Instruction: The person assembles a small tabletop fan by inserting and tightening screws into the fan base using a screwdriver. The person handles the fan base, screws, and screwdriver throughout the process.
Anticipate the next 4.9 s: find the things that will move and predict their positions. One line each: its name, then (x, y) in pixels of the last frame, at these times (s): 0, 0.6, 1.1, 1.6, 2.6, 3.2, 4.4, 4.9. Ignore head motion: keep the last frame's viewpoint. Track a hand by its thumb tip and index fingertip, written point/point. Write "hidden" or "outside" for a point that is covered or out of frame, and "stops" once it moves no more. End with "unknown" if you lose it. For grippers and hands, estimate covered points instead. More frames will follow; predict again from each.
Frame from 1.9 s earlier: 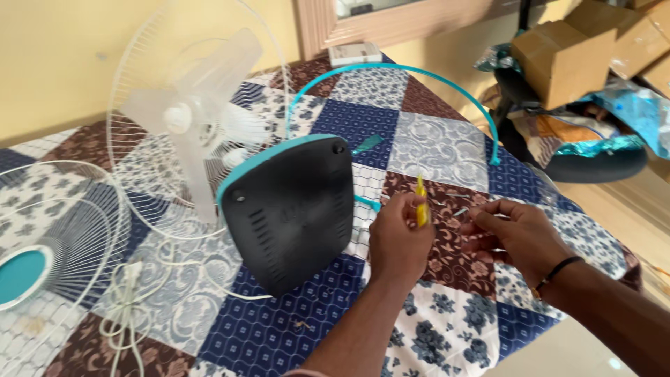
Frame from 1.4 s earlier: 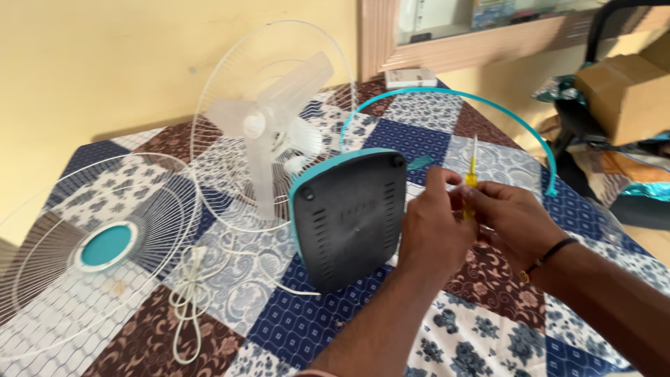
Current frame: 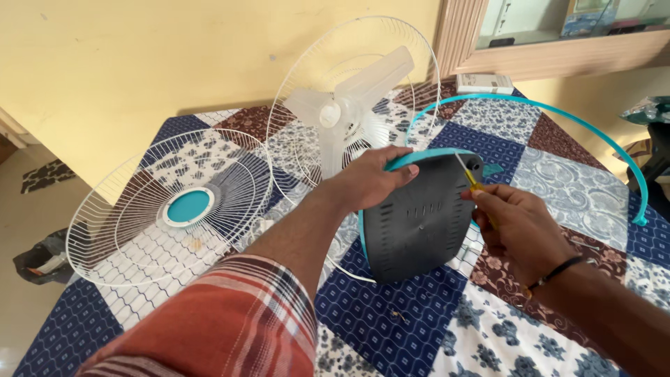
yellow screwdriver: (473, 183) (439, 202) (442, 212) (463, 211) (412, 220) (412, 220) (411, 213) (416, 218)
table fan with black and teal base: (403, 183) (397, 185) (395, 189) (401, 191) (416, 183) (409, 185) stops
left hand: (419, 168)/(411, 152) (401, 160)/(405, 162) (397, 170)/(392, 162) (404, 172)/(393, 172) (390, 165)/(394, 165) (386, 166)/(392, 167) (382, 191)/(392, 175) (388, 190)/(394, 173)
right hand: (472, 194)/(470, 205) (445, 213)/(437, 219) (451, 226)/(438, 228) (472, 224)/(459, 230) (420, 225)/(406, 227) (422, 224)/(408, 227) (428, 212)/(410, 228) (435, 214)/(409, 225)

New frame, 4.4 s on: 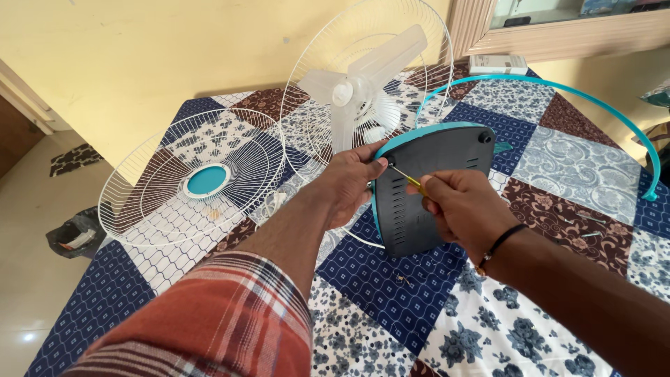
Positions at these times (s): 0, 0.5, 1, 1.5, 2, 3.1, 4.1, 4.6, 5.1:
left hand: (386, 162)/(396, 148) (392, 160)/(398, 146) (392, 130)/(397, 147) (399, 140)/(397, 144) (397, 142)/(398, 145) (394, 143)/(396, 142) (388, 161)/(390, 155) (387, 161)/(388, 154) (379, 161)/(379, 154)
right hand: (429, 180)/(412, 197) (437, 184)/(412, 195) (420, 187)/(422, 192) (416, 188)/(416, 185) (418, 191)/(414, 185) (428, 185)/(403, 189) (431, 207)/(422, 180) (438, 205)/(420, 174) (430, 194)/(411, 168)

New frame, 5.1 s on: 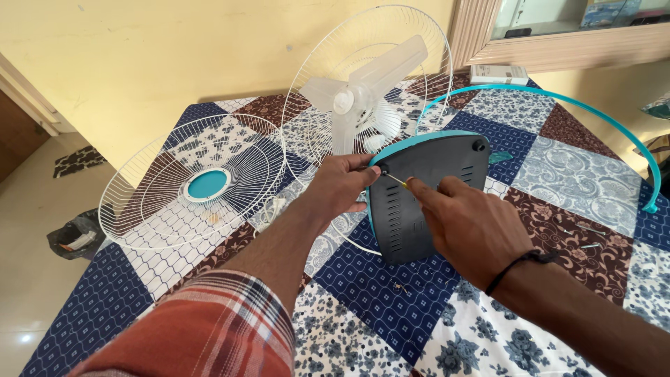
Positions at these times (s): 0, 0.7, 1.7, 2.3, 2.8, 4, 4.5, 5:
yellow screwdriver: (405, 185) (394, 191) (419, 190) (413, 192) (409, 193) (436, 183) (409, 191) (407, 193)
left hand: (377, 170)/(378, 163) (370, 169)/(373, 161) (377, 210)/(420, 119) (381, 193)/(408, 138) (386, 190)/(408, 140) (394, 189)/(380, 149) (385, 183)/(377, 154) (387, 184)/(379, 154)
right hand: (427, 204)/(408, 178) (406, 200)/(394, 199) (432, 208)/(417, 181) (426, 212)/(412, 183) (419, 208)/(405, 185) (424, 195)/(421, 184) (421, 203)/(407, 181) (418, 202)/(401, 180)

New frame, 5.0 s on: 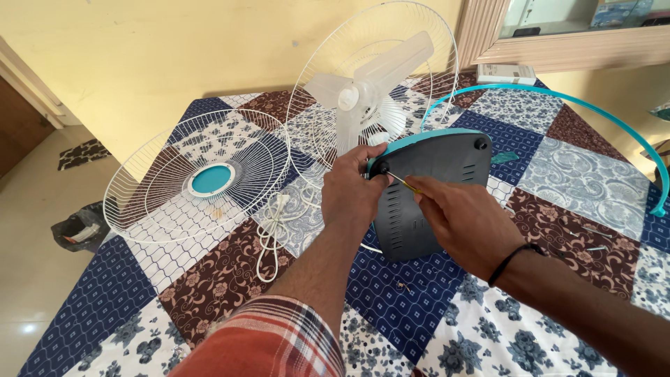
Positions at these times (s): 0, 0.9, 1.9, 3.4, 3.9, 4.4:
yellow screwdriver: (411, 188) (408, 191) (439, 187) (405, 177) (402, 180) (400, 182)
left hand: (391, 179)/(383, 149) (382, 178)/(391, 147) (377, 202)/(434, 132) (388, 187)/(399, 138) (382, 184)/(396, 136) (376, 182)/(392, 136)
right hand: (422, 197)/(405, 175) (424, 193)/(406, 191) (442, 198)/(437, 181) (416, 192)/(411, 179) (406, 183)/(398, 174) (409, 180)/(396, 187)

